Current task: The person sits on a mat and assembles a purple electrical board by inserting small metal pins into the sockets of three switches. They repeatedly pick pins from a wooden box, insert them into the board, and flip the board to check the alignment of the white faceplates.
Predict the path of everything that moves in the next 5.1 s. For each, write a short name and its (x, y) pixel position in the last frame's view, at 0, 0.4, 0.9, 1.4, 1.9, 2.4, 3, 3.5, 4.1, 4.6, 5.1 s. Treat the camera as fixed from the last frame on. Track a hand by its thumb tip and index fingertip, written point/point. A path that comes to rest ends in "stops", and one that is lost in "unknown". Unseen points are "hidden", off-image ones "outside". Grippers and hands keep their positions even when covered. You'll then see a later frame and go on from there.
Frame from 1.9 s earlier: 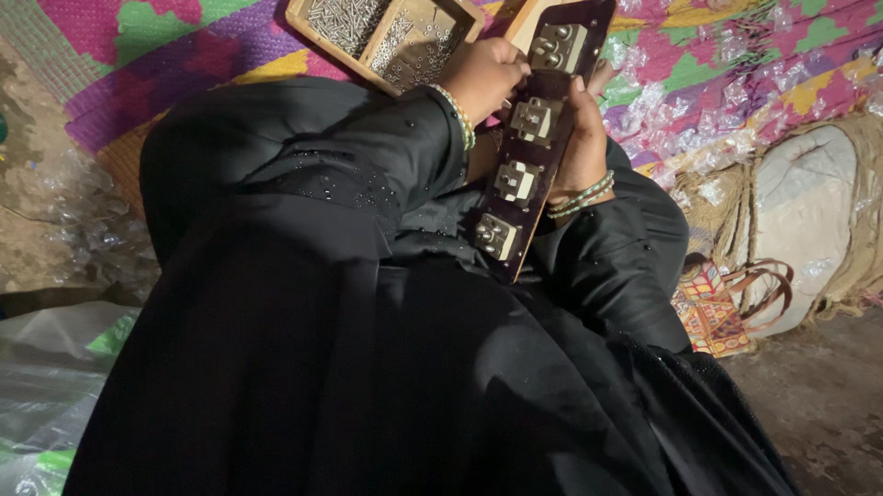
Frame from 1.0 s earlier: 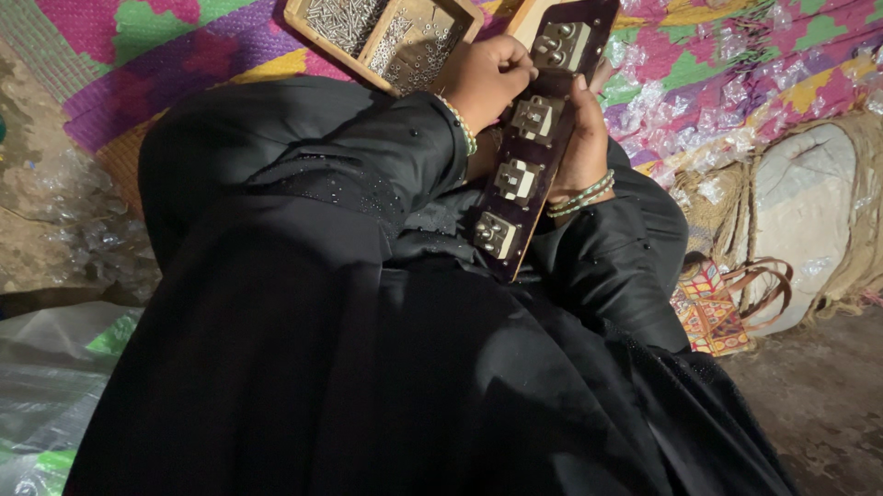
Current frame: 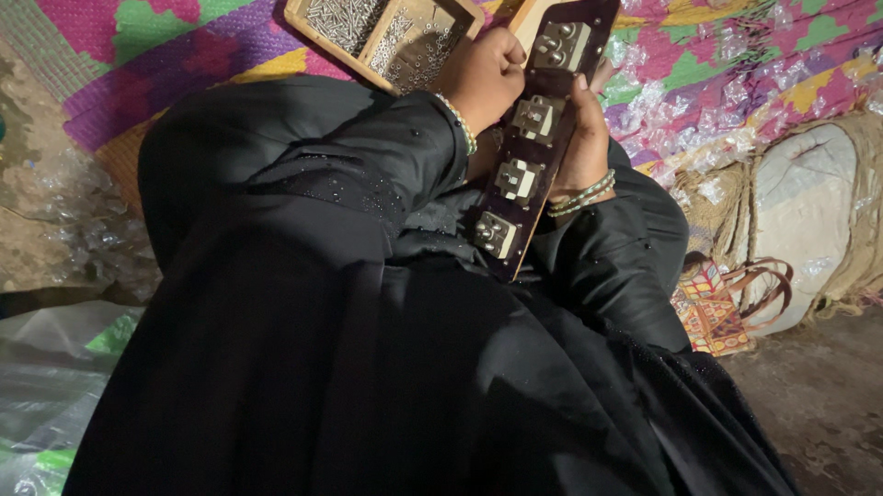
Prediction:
purple electrical board with white switches: (527, 147) (527, 148) (525, 149) (527, 146) (523, 145) (514, 143) (506, 114) (494, 67) (536, 93) (531, 99) (558, 126)
left hand: (518, 67)/(516, 60) (521, 72)/(517, 64) (537, 73)/(523, 65) (535, 73)/(521, 62) (507, 48)/(506, 36) (537, 61)/(524, 2) (524, 66)/outside (476, 27)/outside (475, 31)/outside (477, 23)/outside (437, 40)/(430, 30)
right hand: (584, 76)/(542, 70) (584, 78)/(540, 71) (580, 78)/(535, 73) (582, 75)/(539, 68) (582, 77)/(532, 66) (567, 85)/(531, 71) (498, 101)/(507, 57) (465, 141)/(535, 38) (499, 144)/(583, 64) (501, 148)/(569, 78) (553, 129)/(564, 88)

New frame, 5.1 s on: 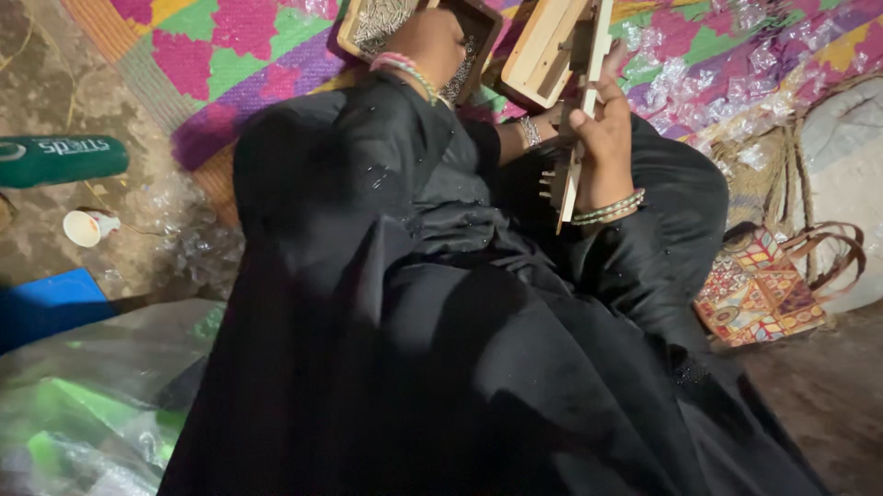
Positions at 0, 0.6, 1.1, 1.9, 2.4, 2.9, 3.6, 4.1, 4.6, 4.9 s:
purple electrical board with white switches: (582, 110) (576, 78) (571, 79) (570, 79) (577, 76) stops
left hand: (461, 45)/(454, 37) (457, 82)/(451, 74) (506, 54)/(500, 56) (554, 68)/(551, 70) (555, 70)/(553, 75) (556, 72)/(556, 72) (552, 74)/(564, 74) (558, 71)/(548, 63) (553, 64)/(544, 52) (551, 66)/(544, 54)
right hand: (576, 114)/(586, 72) (611, 101)/(565, 95) (614, 101)/(556, 81) (619, 99)/(548, 81) (626, 98)/(556, 83) stops

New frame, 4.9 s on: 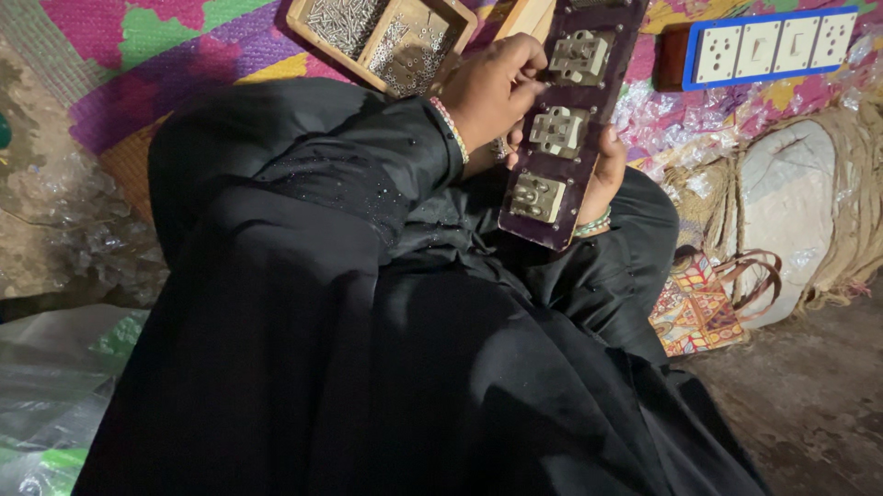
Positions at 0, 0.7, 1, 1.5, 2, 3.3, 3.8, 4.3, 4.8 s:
purple electrical board with white switches: (570, 96) (574, 96) (573, 97) (577, 97) (549, 98) (530, 98) (548, 94) (578, 88) (571, 89)
left hand: (539, 81)/(535, 68) (543, 78)/(539, 63) (548, 83)/(541, 61) (531, 67)/(539, 51) (562, 73)/(550, 15) (518, 80)/(563, 36) (499, 37)/(508, 2) (417, 18)/outside (413, 20)/outside
right hand: (615, 127)/(548, 101) (619, 131)/(552, 100) (618, 133)/(550, 104) (627, 134)/(560, 97) (549, 163)/(541, 97) (476, 177)/(558, 97) (502, 171)/(590, 109) (520, 158)/(598, 125) (514, 161)/(589, 128)

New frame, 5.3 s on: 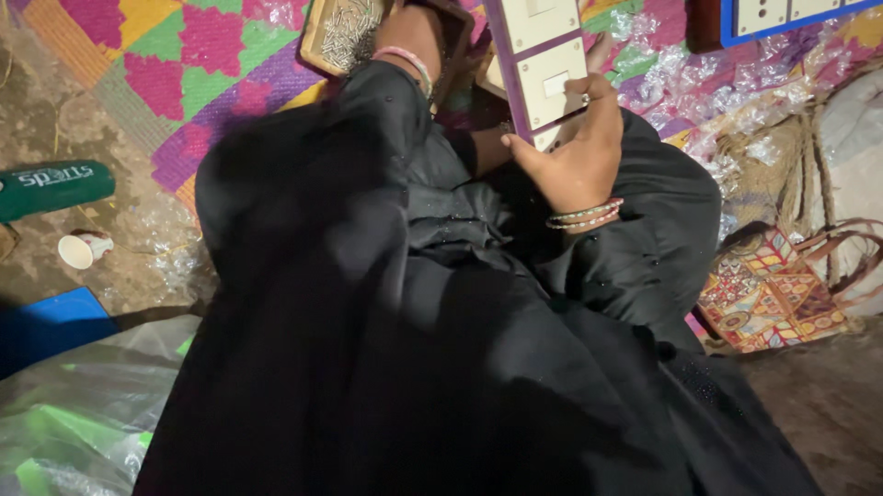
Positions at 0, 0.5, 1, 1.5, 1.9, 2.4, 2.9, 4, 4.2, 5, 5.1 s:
purple electrical board with white switches: (545, 47) (504, 70) (481, 73) (485, 72) (526, 52) (536, 50) (543, 50) (573, 40) (575, 39) (557, 38) (556, 40)
left hand: (400, 15)/outside (458, 22)/(465, 11) (511, 72)/(515, 67) (515, 79)/(512, 72) (505, 40)/(481, 43) (517, 77)/(526, 63) (516, 73)/(515, 61) (452, 43)/(448, 43) (468, 22)/(465, 23) (531, 50)/(530, 52) (532, 50)/(530, 51)
right hand: (509, 140)/(575, 88) (493, 153)/(539, 101) (493, 166)/(527, 108) (493, 165)/(529, 107) (505, 140)/(561, 88) (503, 135)/(571, 58) (515, 131)/(580, 44) (599, 98)/(554, 100) (605, 97)/(551, 97) (615, 103)/(544, 80) (616, 102)/(546, 79)

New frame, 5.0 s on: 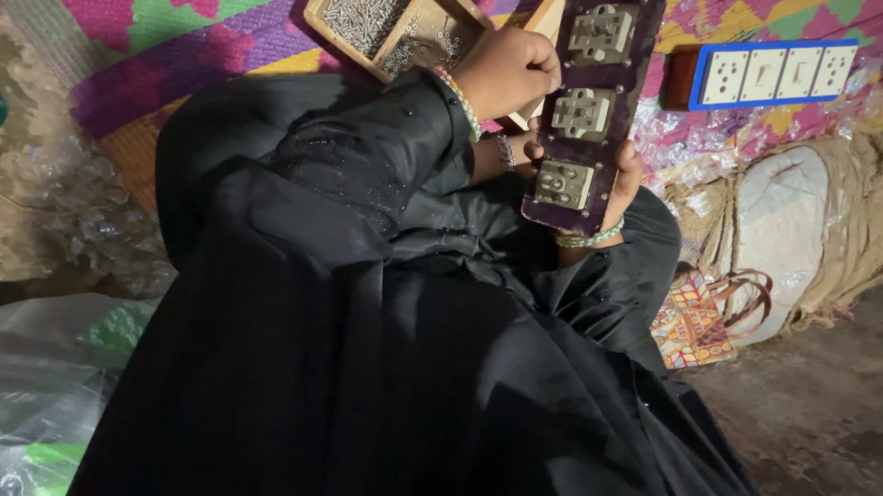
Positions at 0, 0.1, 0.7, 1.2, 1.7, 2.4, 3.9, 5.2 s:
left hand: (552, 81)/(549, 82) (553, 80)/(550, 81) (561, 81)/(557, 78) (524, 53)/(523, 47) (453, 67)/(450, 62) (464, 59)/(459, 55) (565, 81)/(564, 74) (562, 88)/(570, 86)
right hand: (634, 146)/(565, 110) (634, 145)/(566, 110) (641, 144)/(577, 107) (643, 146)/(577, 105) (649, 146)/(583, 106) (646, 149)/(578, 107) stops

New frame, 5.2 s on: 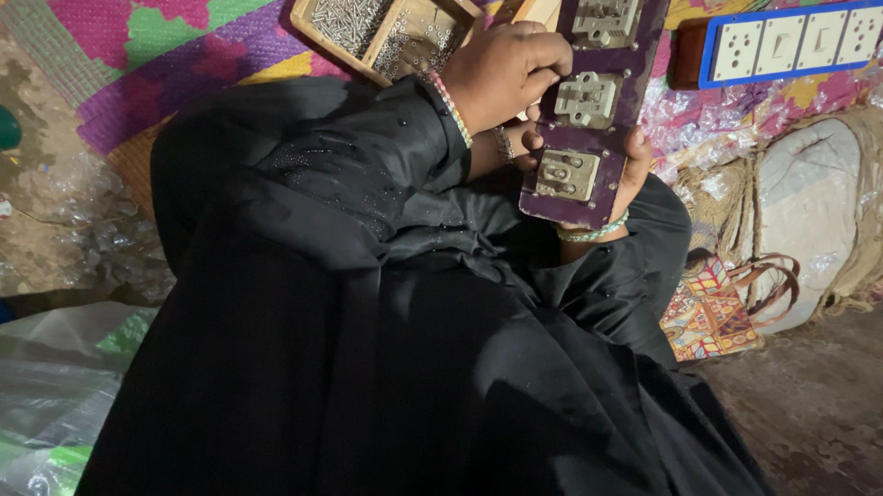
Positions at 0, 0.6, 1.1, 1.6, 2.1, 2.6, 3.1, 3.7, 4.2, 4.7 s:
purple electrical board with white switches: (599, 63) (598, 63) (597, 64) (597, 63) (596, 64) (596, 60) (594, 62) (591, 60) (580, 26) (575, 22)
left hand: (555, 73)/(563, 72) (557, 76)/(564, 68) (554, 70)/(550, 62) (554, 72)/(551, 61) (554, 70)/(554, 56) (550, 63)/(553, 53) (549, 66)/(553, 52) (548, 57)/(551, 34) (529, 33)/(527, 25) (510, 22)/(507, 27)
right hand: (644, 134)/(570, 99) (644, 132)/(569, 98) (646, 133)/(569, 95) (645, 133)/(569, 95) (642, 136)/(567, 97) (641, 133)/(567, 96) (643, 133)/(565, 98) (640, 132)/(562, 96) (625, 135)/(559, 84) (605, 134)/(550, 88)

